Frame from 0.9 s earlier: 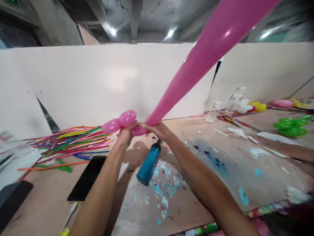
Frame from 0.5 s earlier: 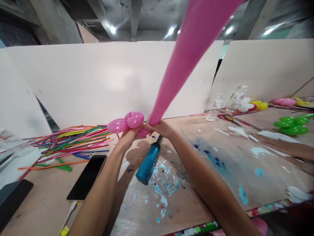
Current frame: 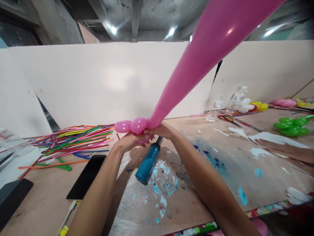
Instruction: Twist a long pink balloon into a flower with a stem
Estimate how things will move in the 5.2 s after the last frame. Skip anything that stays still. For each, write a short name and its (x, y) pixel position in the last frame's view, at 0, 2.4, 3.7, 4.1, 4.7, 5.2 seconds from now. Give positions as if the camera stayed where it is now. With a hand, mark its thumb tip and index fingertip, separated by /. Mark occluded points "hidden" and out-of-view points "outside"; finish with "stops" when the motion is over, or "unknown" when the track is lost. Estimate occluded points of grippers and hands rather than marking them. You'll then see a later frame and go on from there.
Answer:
long pink twisting balloon: (164, 106) (168, 113) (163, 105) (162, 105) (158, 107) (158, 111)
right hand: (143, 133)/(144, 134) (144, 126)/(146, 124) (145, 120)/(145, 118) (148, 118)/(148, 120) (147, 119)/(147, 122) (139, 130)/(141, 125)

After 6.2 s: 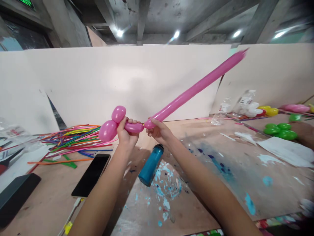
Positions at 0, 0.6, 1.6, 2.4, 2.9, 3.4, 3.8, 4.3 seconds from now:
long pink twisting balloon: (166, 112) (160, 118) (168, 116) (169, 118) (170, 123) (169, 122) (171, 119) (171, 117)
left hand: (128, 116)/(128, 121) (119, 116)/(118, 120) (123, 117)/(121, 121) (134, 119)/(134, 120) (147, 129)/(149, 125) (147, 136)/(149, 133) (133, 119)/(134, 115) (133, 119)/(135, 119)
right hand: (150, 120)/(148, 122) (149, 124)/(147, 124) (148, 121)/(147, 123) (149, 125)/(150, 125) (148, 124)/(152, 127) (146, 129)/(150, 129) (151, 125)/(151, 125) (152, 123)/(152, 122)

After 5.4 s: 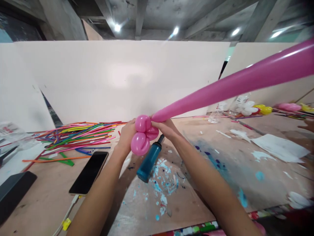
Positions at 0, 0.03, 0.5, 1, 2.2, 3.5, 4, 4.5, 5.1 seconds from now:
long pink twisting balloon: (168, 112) (168, 113) (168, 112) (165, 109) (168, 109) (164, 102) (165, 107) stops
left hand: (140, 130)/(142, 129) (140, 129)/(141, 128) (139, 125)/(140, 121) (143, 134)/(149, 133) (147, 128)/(147, 127) unknown
right hand: (149, 122)/(150, 120) (149, 121)/(150, 119) (149, 119)/(154, 122) (150, 123)/(149, 118) (150, 126)/(151, 123) (153, 116)/(155, 117) (153, 108)/(152, 111) (153, 111)/(152, 110) (155, 111)/(156, 108)

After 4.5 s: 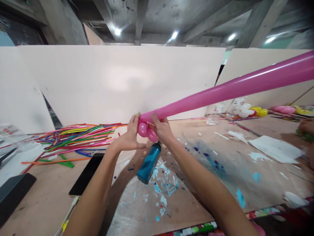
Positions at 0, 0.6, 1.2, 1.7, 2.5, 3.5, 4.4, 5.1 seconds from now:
long pink twisting balloon: (165, 111) (165, 111) (164, 110) (160, 111) (162, 110) (102, 111) (133, 101) (136, 102)
left hand: (147, 143)/(140, 113) (147, 135)/(145, 114) (151, 126)/(149, 127) (154, 124)/(155, 130) (153, 124)/(151, 127) (106, 116)/(112, 117) (131, 114)/(131, 110) (134, 116)/(134, 109)
right hand: (153, 113)/(152, 112) (154, 113)/(156, 110) (151, 118)/(152, 119) (156, 122)/(155, 117) unknown

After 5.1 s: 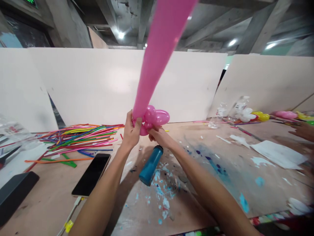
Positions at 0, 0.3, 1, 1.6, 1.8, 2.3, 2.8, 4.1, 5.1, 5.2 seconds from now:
long pink twisting balloon: (141, 104) (134, 105) (120, 107) (166, 115) (166, 115) (169, 117) (171, 116) (175, 114) (169, 120) (169, 117)
left hand: (140, 117)/(139, 111) (136, 115)/(136, 114) (123, 115)/(115, 111) (152, 127)/(147, 123) (152, 126)/(150, 123) (146, 127)/(145, 121) (142, 120)/(135, 115) (139, 119)/(135, 116) (149, 132)/(150, 137) (151, 133)/(153, 135)
right hand: (148, 131)/(149, 135) (144, 131)/(146, 135) (160, 123)/(162, 132) (164, 121)/(162, 112) (167, 120)/(166, 110) (167, 125)/(165, 114) (167, 126)/(164, 115) (163, 116)/(165, 113) (155, 124)/(160, 117) (156, 122)/(162, 116)

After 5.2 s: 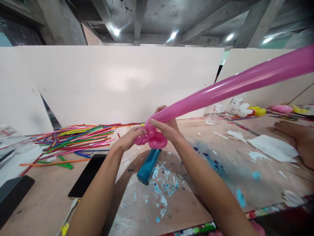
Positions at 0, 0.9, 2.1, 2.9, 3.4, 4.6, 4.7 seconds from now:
long pink twisting balloon: (164, 115) (166, 114) (168, 122) (166, 110) (163, 111) (167, 117) (167, 118)
left hand: (147, 132)/(148, 133) (144, 124)/(138, 113) (139, 118)/(136, 115) (146, 121)/(145, 118) (144, 126)/(141, 126) (146, 127)/(144, 125) (146, 127)/(145, 124)
right hand: (151, 121)/(157, 114) (153, 121)/(154, 118) (150, 121)/(156, 115) (154, 113)/(155, 118) (150, 118)/(154, 113) (153, 122)/(159, 113) (152, 122)/(158, 114)

